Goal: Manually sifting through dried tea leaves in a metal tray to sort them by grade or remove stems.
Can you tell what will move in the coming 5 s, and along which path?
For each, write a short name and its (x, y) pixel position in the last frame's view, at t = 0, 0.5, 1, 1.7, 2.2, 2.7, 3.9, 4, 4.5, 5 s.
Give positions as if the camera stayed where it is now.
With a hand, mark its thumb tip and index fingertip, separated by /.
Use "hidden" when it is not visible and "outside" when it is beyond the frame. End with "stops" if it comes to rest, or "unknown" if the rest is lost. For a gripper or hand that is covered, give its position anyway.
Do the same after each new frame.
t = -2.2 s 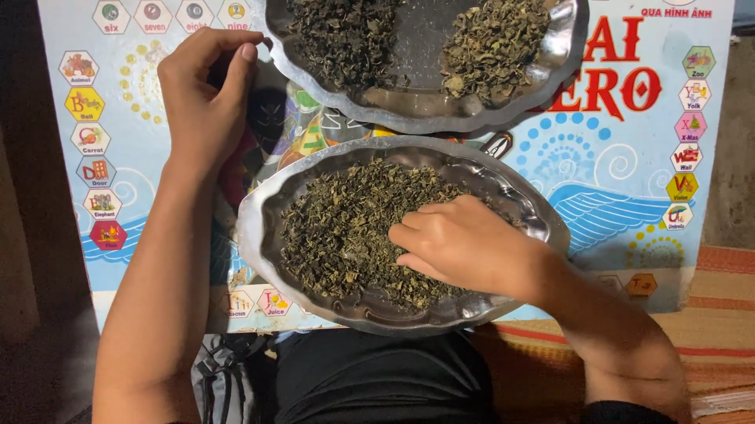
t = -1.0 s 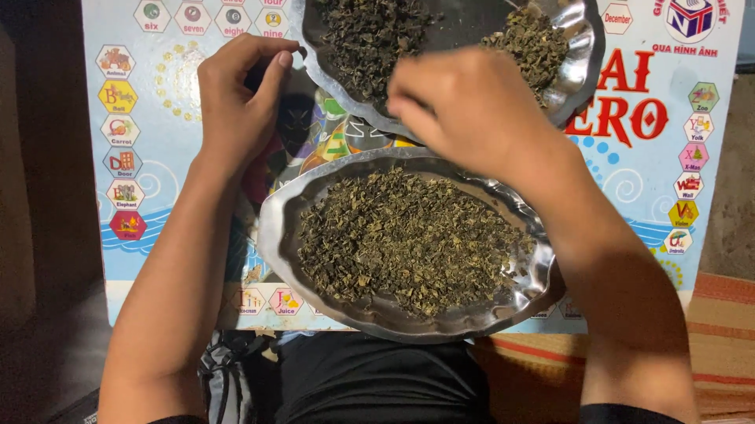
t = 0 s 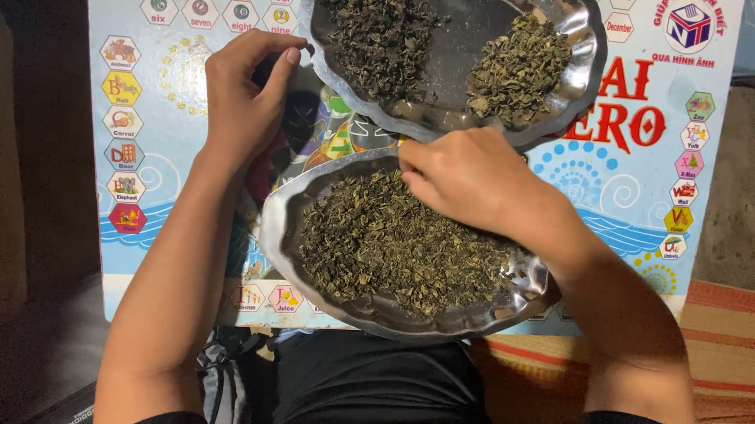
pinch of dried tea leaves: hidden hidden hidden hidden (352, 235) (354, 108) hidden hidden hidden hidden
pinch of dried tea leaves: hidden hidden hidden hidden hidden hidden (338, 226) (341, 219) (381, 49) hidden
left hand: (293, 49)/(304, 47) (293, 50)/(304, 47) (279, 158)/(287, 149) (338, 266)/(340, 249) (361, 234)/(333, 247) (358, 115)/(337, 126) (333, 231)/(330, 221) (334, 225)/(337, 210) (378, 53)/(375, 56) (252, 31)/(252, 32)
right hand: (406, 171)/(413, 179) (435, 36)/(432, 38) (520, 155)/(524, 156) (496, 174)/(494, 179) (493, 177)/(496, 182) (493, 178)/(495, 182) (495, 176)/(496, 178) (494, 176)/(496, 178) (493, 178)/(492, 177) (375, 215)/(373, 215)

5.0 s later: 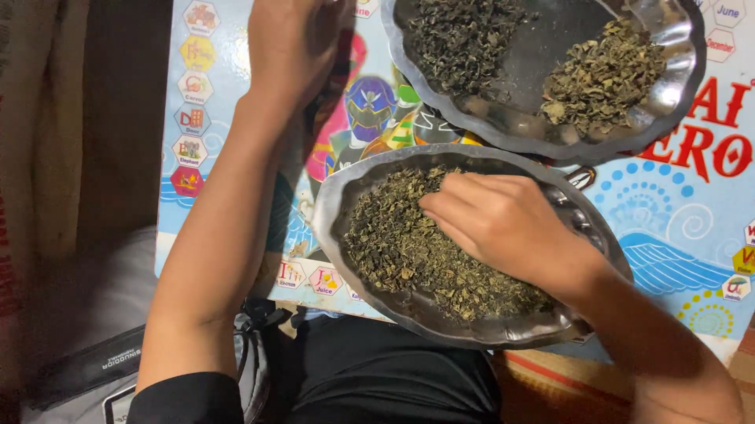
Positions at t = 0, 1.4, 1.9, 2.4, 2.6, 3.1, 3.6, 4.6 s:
pinch of dried tea leaves: hidden (444, 193) (455, 177) (490, 12) hidden hidden hidden hidden
right hand: (430, 208)/(428, 208) (445, 194)/(457, 190) (465, 179)/(466, 179) (499, 12)/(499, 22) (500, 61)/(503, 71) (424, 214)/(435, 209) (422, 219)/(434, 214) (468, 111)/(466, 99)

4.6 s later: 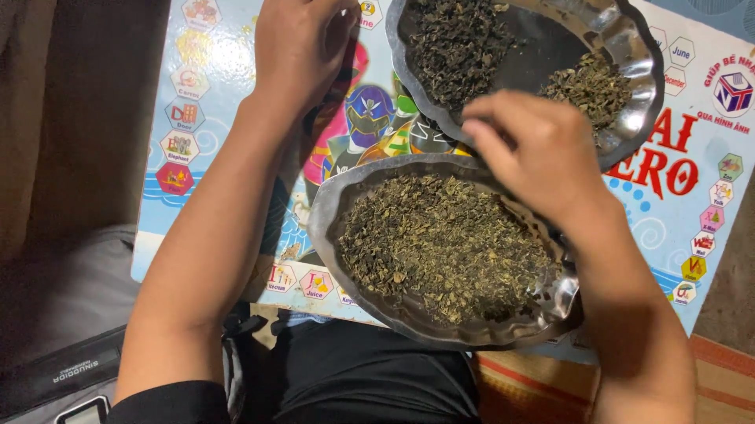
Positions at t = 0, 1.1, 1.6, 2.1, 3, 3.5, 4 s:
left hand: (335, 21)/(344, 20) (338, 15)/(351, 14) (341, 12)/(340, 16) (338, 12)/(349, 15) (346, 10)/(353, 13) (344, 13)/(353, 13) (343, 15)/(354, 15)
right hand: (466, 127)/(464, 116) (476, 126)/(470, 130) (470, 160)/(466, 160) (430, 204)/(437, 198) (463, 105)/(468, 86) (446, 210)/(452, 208) (431, 208)/(439, 210)

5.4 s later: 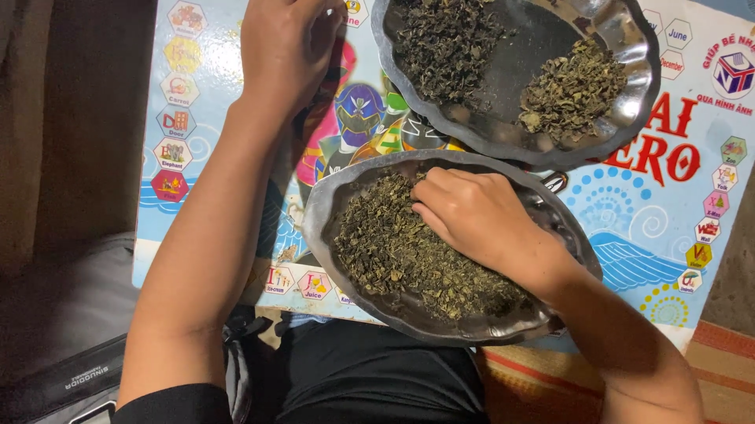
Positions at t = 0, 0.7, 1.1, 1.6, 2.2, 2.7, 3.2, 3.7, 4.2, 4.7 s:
right hand: (417, 207)/(431, 204) (433, 108)/(438, 104) (388, 227)/(402, 218) (399, 229)/(406, 223) (461, 88)/(455, 95) (420, 169)/(417, 174) (387, 229)/(389, 224) (469, 75)/(466, 80) (365, 223)/(371, 224) (361, 233)/(368, 229)

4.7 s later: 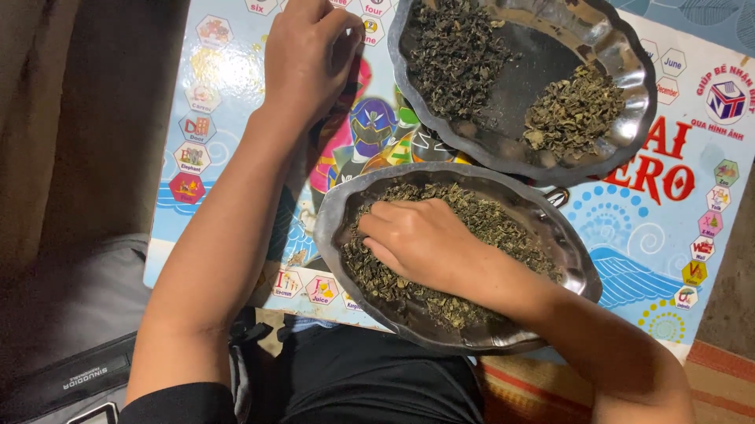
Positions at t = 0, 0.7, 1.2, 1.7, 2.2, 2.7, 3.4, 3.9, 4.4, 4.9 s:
right hand: (370, 241)/(377, 237) (472, 74)/(472, 67) (375, 265)/(384, 257) (385, 257)/(394, 257) (389, 257)/(391, 255) (378, 251)/(392, 255) (379, 250)/(395, 261) (381, 253)/(382, 261) (383, 251)/(383, 260) (384, 262)/(375, 262)

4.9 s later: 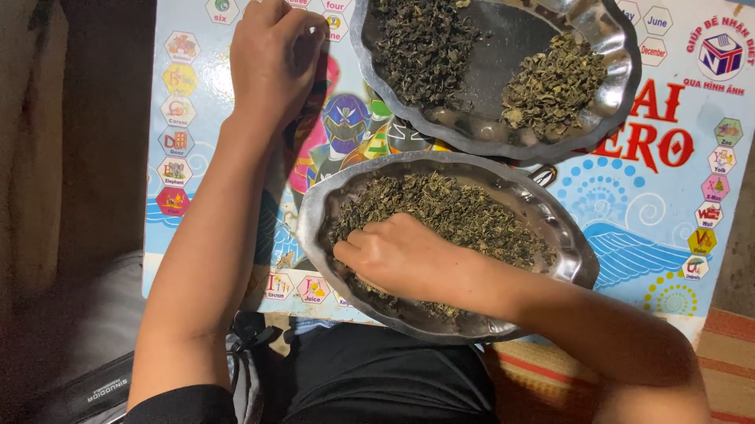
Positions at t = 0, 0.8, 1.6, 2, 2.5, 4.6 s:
pinch of dried tea leaves: hidden hidden hidden (457, 289) (483, 256) hidden
left hand: (311, 31)/(320, 31) (311, 32)/(322, 27) (283, 100)/(287, 94) (289, 100)/(295, 92) (286, 97)/(294, 90) (285, 107)/(293, 100)
right hand: (373, 257)/(361, 258) (518, 130)/(510, 125) (473, 289)/(478, 283) (468, 294)/(453, 285) (490, 259)/(483, 256) unknown

